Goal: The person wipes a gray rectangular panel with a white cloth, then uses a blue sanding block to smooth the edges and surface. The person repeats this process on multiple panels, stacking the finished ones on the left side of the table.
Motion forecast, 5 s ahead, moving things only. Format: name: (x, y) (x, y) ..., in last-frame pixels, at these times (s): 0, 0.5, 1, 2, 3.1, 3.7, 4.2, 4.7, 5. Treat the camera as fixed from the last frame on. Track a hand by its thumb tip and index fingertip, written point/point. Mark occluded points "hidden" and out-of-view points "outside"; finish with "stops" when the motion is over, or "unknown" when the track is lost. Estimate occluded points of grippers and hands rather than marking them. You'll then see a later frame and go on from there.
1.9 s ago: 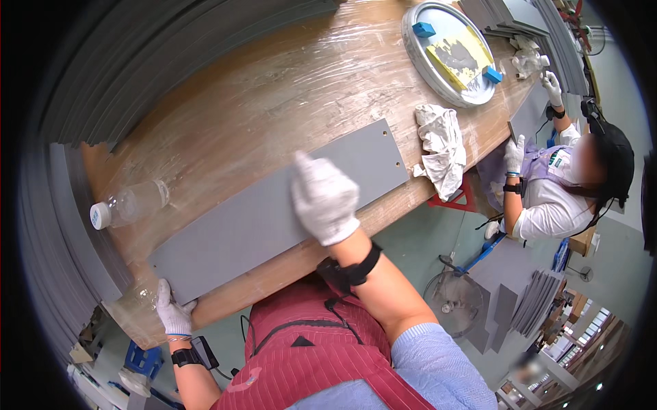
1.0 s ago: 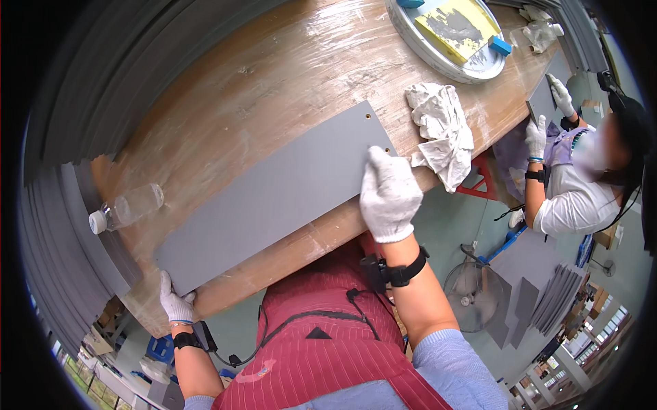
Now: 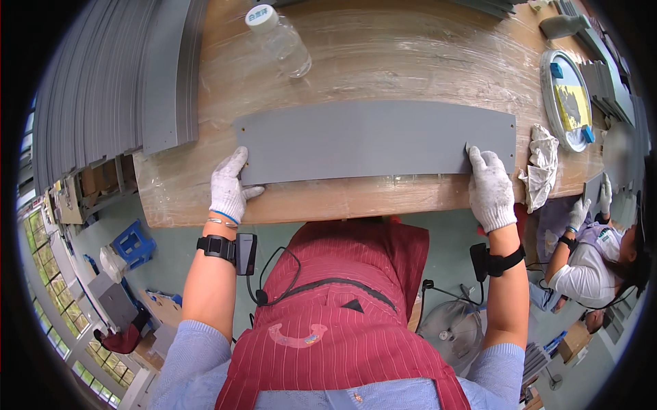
gray rectangular panel: (378, 139) (382, 137) (402, 157) (384, 141) (382, 146) (379, 139) (372, 130) (353, 131) (344, 132)
thin metal scraper blade: (469, 156) (299, 162) (374, 187) (410, 115) hidden hidden hidden hidden hidden
left hand: (242, 149)/(244, 150) (237, 150)/(257, 151) (255, 191)/(255, 171) (254, 144)/(255, 137) (239, 146)/(239, 144) (252, 139)/(252, 138) (235, 137)/(259, 132) (227, 141)/(268, 133) (222, 136)/(270, 126)
right hand: (476, 175)/(474, 150) (315, 173)/(310, 165) (373, 189)/(367, 194) (416, 123)/(422, 114) (423, 147)/(426, 129) (381, 170)/(378, 154) (315, 159)/(310, 147) (265, 164)/(258, 151) (305, 123)/(301, 108)

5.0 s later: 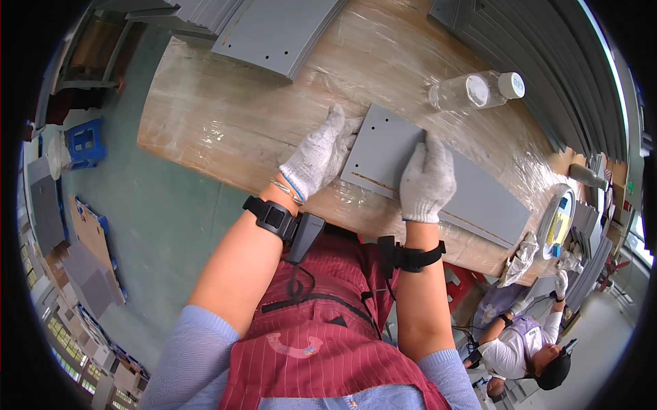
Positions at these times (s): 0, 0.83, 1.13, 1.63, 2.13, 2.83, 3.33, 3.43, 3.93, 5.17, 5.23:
gray rectangular panel: (458, 187) (454, 178) (451, 189) (425, 181) (416, 174) (406, 165) (439, 183) (447, 184) (457, 186) (401, 174) (395, 176)
white cloth: (519, 258) (519, 258) (519, 258) (519, 258) (527, 250) (515, 231) (521, 209) (505, 186) (342, 134) (528, 242) (533, 245)
left hand: (335, 102)/(371, 122) (320, 94)/(369, 119) (335, 111)/(356, 117) (321, 118)/(316, 106) (320, 104)/(312, 103) (316, 101)/(302, 98) (323, 97)/(334, 113) (328, 98)/(340, 116) (318, 97)/(356, 111) (315, 95)/(310, 103) (314, 94)/(309, 104)
right hand: (417, 149)/(423, 135) (349, 175)/(346, 159) (382, 179)/(386, 162) (504, 248)/(507, 247) (524, 248)/(532, 244) (512, 231)/(517, 228) (518, 208)/(528, 198) (497, 190)/(511, 181) (333, 162)/(337, 137) (530, 245)/(534, 236) (540, 245)/(544, 237)

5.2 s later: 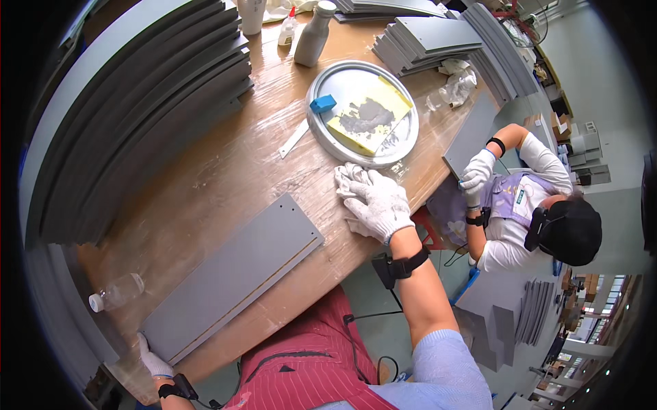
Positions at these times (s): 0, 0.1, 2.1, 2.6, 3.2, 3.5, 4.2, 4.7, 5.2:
gray rectangular panel: (234, 277) (234, 282) (223, 240) (222, 240) (217, 250) (210, 267) (192, 311) (193, 316) (193, 324)
white cloth: (354, 188) (355, 189) (378, 219) stops
blue sanding block: (322, 105) (322, 105) outside outside outside outside outside outside outside
left hand: (138, 333)/(148, 327) (138, 333)/(149, 328) (150, 278)/(161, 271) (150, 284)/(161, 277) (144, 297)/(155, 292) (134, 326)/(144, 314) (115, 357)/(121, 336) (116, 363)/(123, 344) (119, 370)/(123, 350)
right hand: (351, 194)/(350, 175) (354, 183)/(354, 166) outside outside outside outside outside outside outside

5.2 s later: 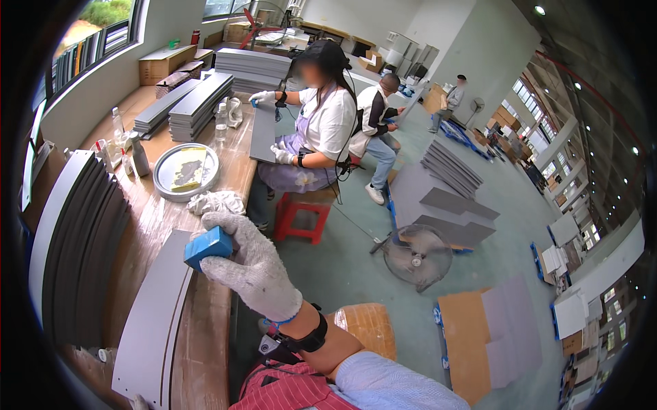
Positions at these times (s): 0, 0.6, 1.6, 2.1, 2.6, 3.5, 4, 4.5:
blue sanding block: (207, 248) (204, 238) (183, 243) (168, 257) (176, 251) (165, 261) stops
left hand: (134, 396)/(133, 380) (137, 398)/(129, 380) (144, 397)/(125, 375) (152, 401)/(130, 379) (154, 399)/(131, 377) stops
right hand: (208, 263)/(208, 218) (203, 251)/(211, 206) (182, 256)/(188, 217) (170, 274)/(165, 235) (177, 263)/(174, 230) (170, 273)/(163, 238) stops

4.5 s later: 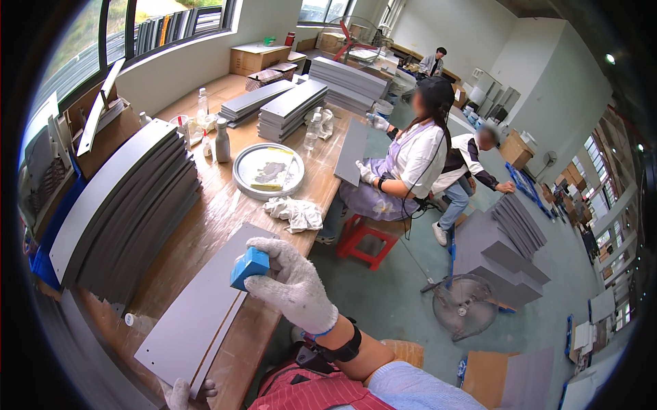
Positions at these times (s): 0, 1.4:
blue sanding block: (249, 269) (235, 281)
right hand: (251, 283)/(251, 243) (238, 299)/(233, 261)

